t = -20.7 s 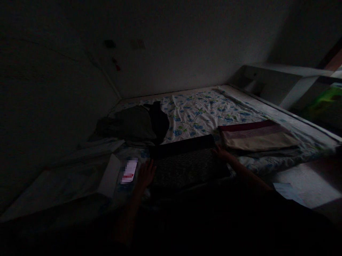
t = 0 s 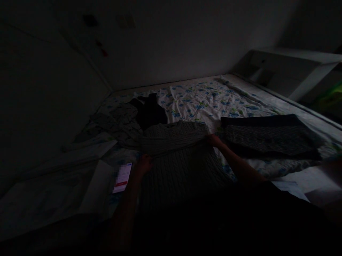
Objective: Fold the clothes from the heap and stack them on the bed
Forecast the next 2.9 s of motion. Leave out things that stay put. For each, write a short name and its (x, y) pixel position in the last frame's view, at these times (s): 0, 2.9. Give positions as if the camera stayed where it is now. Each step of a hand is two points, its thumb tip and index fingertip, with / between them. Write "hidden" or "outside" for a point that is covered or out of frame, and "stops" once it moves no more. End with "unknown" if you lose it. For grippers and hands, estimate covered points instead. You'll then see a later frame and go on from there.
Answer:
right hand: (208, 141)/(204, 138) (204, 134)/(202, 133)

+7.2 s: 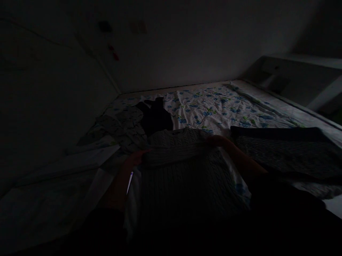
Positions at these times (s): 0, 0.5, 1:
grey cable-knit sweater: (184, 176) (186, 174) (185, 186)
right hand: (207, 141)/(207, 140) (205, 124)/(206, 126) (229, 169)/(229, 169)

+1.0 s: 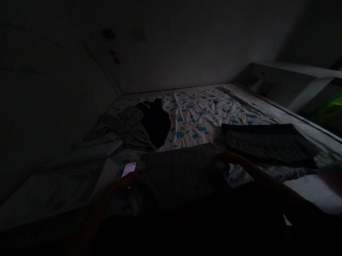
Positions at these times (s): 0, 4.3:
grey cable-knit sweater: (181, 173) (187, 164)
right hand: (218, 158)/(218, 158) (222, 164)/(223, 160)

